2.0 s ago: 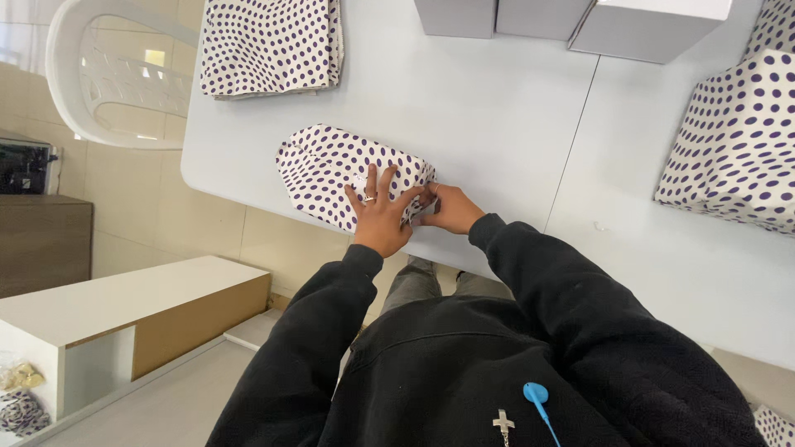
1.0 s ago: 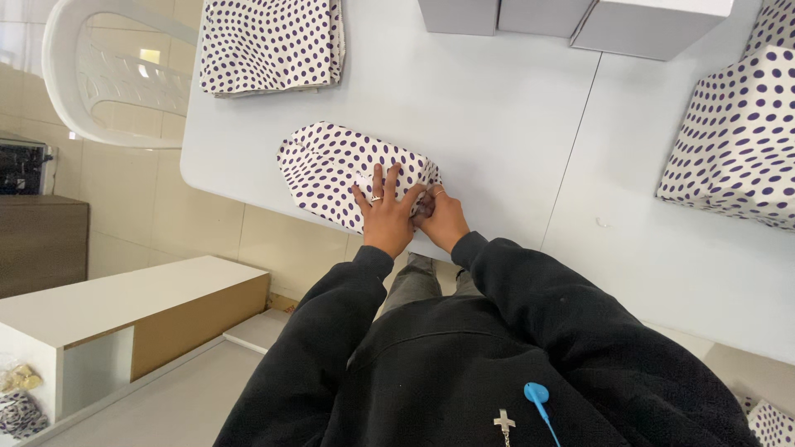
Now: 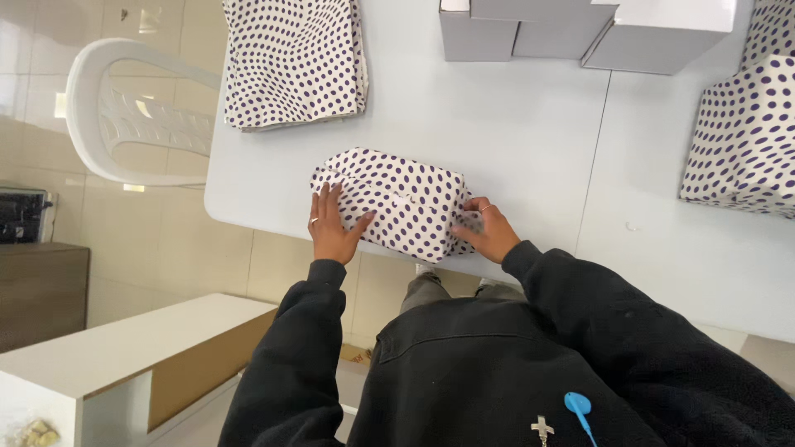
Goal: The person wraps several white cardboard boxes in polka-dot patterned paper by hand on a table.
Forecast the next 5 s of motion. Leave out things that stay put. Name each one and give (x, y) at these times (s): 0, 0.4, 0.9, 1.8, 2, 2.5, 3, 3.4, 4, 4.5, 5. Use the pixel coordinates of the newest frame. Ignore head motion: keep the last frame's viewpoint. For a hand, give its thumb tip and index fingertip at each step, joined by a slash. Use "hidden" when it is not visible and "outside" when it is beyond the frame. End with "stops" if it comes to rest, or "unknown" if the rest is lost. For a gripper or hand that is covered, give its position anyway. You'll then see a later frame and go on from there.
polka-dot wrapping paper sheet: (395, 202) (398, 208) (397, 210) (384, 204) (382, 204) (376, 205) (372, 206) (375, 207) (383, 211) (380, 214) (375, 177)
left hand: (372, 213)/(340, 185) (367, 202)/(348, 183) (390, 182)/(386, 186) (381, 202)/(385, 189) (380, 202)/(385, 189) (374, 204)/(379, 187) (373, 206)/(380, 185) (374, 190)/(382, 180) (379, 197)/(389, 186) (377, 197)/(388, 189) (338, 259)/(325, 273)
right hand: (452, 229)/(465, 207) (462, 228)/(487, 207) (487, 211)/(487, 190) (408, 207)/(420, 187) (405, 202)/(413, 185) (400, 203)/(400, 194) (392, 207)/(391, 197) (394, 207)/(400, 195) (394, 199)/(405, 201) (380, 212)/(388, 210) (397, 284)/(396, 236)

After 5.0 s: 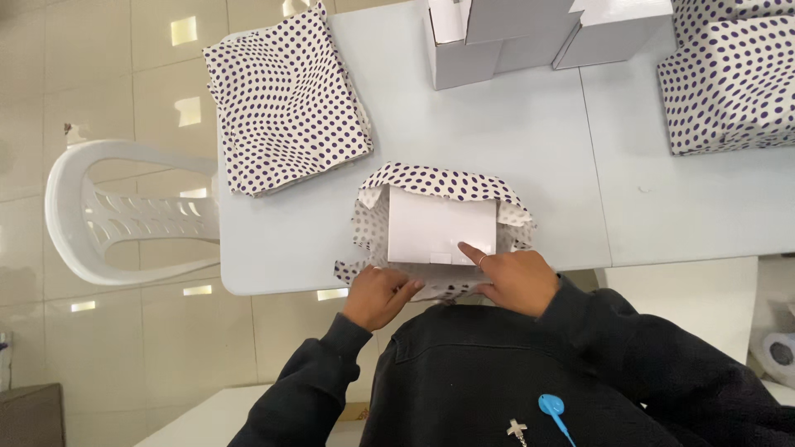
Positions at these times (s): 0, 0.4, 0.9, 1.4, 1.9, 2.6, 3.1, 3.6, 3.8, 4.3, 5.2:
polka-dot wrapping paper sheet: (437, 189) (446, 276) (457, 275) (442, 266) (450, 234) (431, 254) (426, 246) (431, 240) (426, 238) (427, 237) (419, 265)
white cardboard box: (441, 227) (441, 227) (446, 218) (450, 215) (576, 172) (596, 164) stops
left hand: (419, 279)/(402, 300) (418, 339)/(396, 318) (418, 258)/(395, 244) (364, 255)/(357, 259) (362, 260)/(351, 258) (390, 301)/(371, 273) (387, 205)/(372, 182) (413, 213)/(409, 187) (408, 209)/(389, 165) (374, 294)/(319, 267) (319, 331)/(330, 332)
right hand: (482, 288)/(464, 243) (527, 313)/(532, 302) (477, 243)/(493, 225) (486, 230)/(499, 219) (610, 196)/(610, 193) (483, 267)/(481, 242) (496, 271)/(468, 242) (392, 196)/(387, 179) (424, 186)/(426, 159) (457, 170)/(478, 140) (518, 305)/(493, 295)

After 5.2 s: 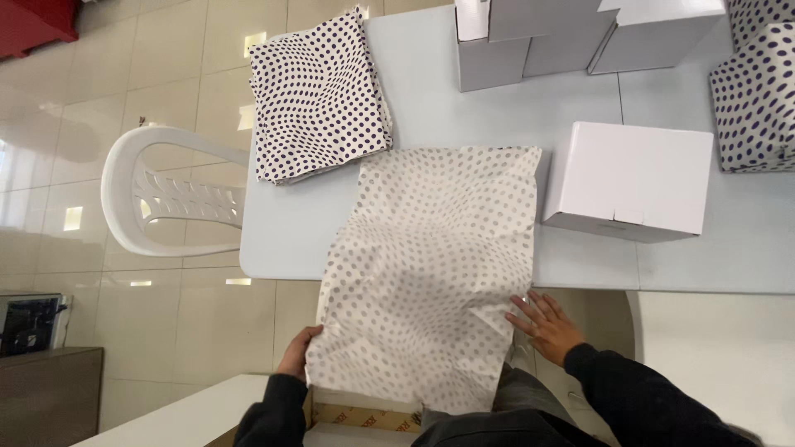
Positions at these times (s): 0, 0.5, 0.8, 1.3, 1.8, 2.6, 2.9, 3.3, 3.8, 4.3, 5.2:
polka-dot wrapping paper sheet: (429, 273) (401, 274) (404, 272) (423, 283) (442, 272) (391, 211) (412, 198) (428, 212) (425, 209) (426, 206) (431, 197)
left hand: (321, 328)/(332, 331) (280, 301)/(292, 298) (290, 293)/(298, 287) (271, 299)/(254, 263) (325, 247)/(342, 226) (290, 205)/(299, 195) (339, 250)/(343, 244) (339, 234)/(341, 244) (352, 240)/(344, 249) (356, 234)/(346, 251) (424, 286)/(432, 251)
right hand: (533, 330)/(504, 314) (501, 322)/(483, 318) (472, 306)/(445, 306) (504, 262)/(489, 254) (537, 236)/(522, 216) (539, 216)/(507, 216) (510, 259)/(515, 247) (511, 238)/(517, 253) (511, 224)/(516, 231) (506, 236)/(521, 217) (485, 240)/(488, 216)

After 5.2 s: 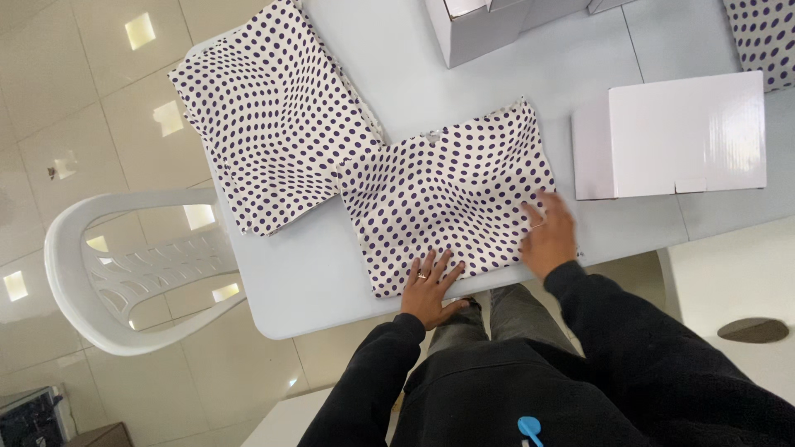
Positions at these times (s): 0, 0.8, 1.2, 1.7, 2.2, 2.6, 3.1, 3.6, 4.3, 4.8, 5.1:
polka-dot wrapping paper sheet: (447, 202) (451, 204) (457, 205) (454, 214) (452, 240) (278, 115) (249, 112) (268, 118) (278, 124) stops
left hand: (469, 301)/(465, 261) (429, 276)/(424, 259) (433, 225)/(411, 185) (392, 228)/(341, 219) (381, 281)/(387, 269) (170, 287)/(167, 274) (245, 225)/(246, 208) (244, 186)/(237, 190) (247, 192)/(229, 190) (376, 228)/(359, 205) (497, 225)/(488, 197)
right hand: (522, 237)/(520, 210) (468, 251)/(474, 216) (459, 183)/(472, 150) (508, 161)/(541, 126) (496, 142)/(485, 159) (292, 27)/outside (289, 83)/(308, 43) (307, 117)/(338, 71) (342, 121)/(358, 118) (426, 188)/(433, 175) (679, 164)/(715, 148)

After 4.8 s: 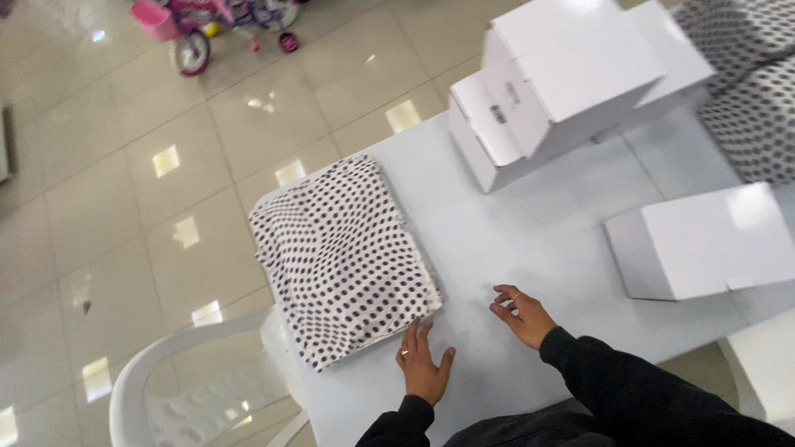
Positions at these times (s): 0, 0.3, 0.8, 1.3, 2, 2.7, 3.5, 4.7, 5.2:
white cardboard box: (702, 243) (686, 241) (634, 276) (656, 252) (665, 22) (672, 23) (687, 34) stops
polka-dot wrapped box: (755, 130) (755, 130) (755, 130) (755, 130) (755, 130) (755, 130) (755, 130) (644, 244) (595, 264)
left hand: (450, 347)/(429, 324) (574, 335)/(554, 306) (626, 245)/(580, 237) (632, 248)/(591, 226) (520, 140)/(483, 119) (506, 151)/(473, 147) (690, 283)/(659, 259) (743, 215)/(690, 233) (665, 277)/(637, 279)
right hand: (495, 304)/(496, 288) (737, 267)/(762, 249) (785, 278)/(775, 281) (769, 279)/(746, 269) outside outside outside outside (778, 288)/(755, 247)

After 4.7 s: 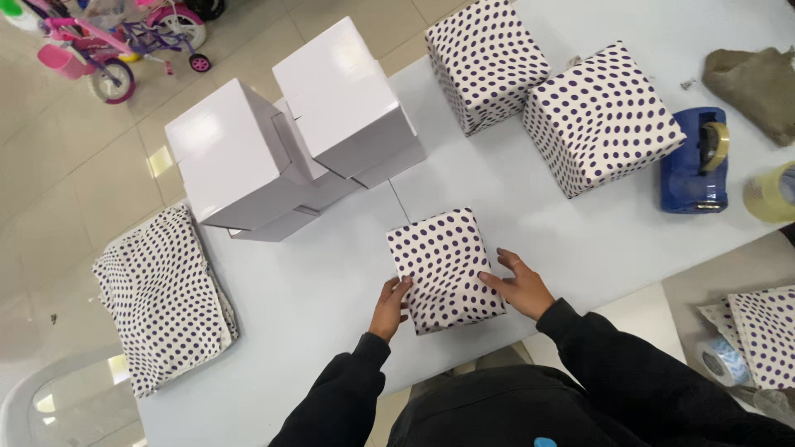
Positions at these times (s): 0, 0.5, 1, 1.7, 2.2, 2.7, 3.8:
polka-dot wrapped box: (443, 271) (375, 306) (379, 357) (372, 353) (370, 356) (368, 353) (368, 344)
left hand: (412, 275)/(405, 282) (321, 339)/(335, 332) (324, 382)/(310, 347) (342, 361)/(341, 353) (344, 368)/(331, 358) (347, 366)/(339, 361) (349, 359)/(342, 341)
right hand: (481, 275)/(495, 257) (406, 347)/(415, 305) (407, 349)/(395, 327) (374, 349)/(354, 343) (375, 349)/(357, 341) (376, 345)/(356, 334) (374, 341)/(362, 327)

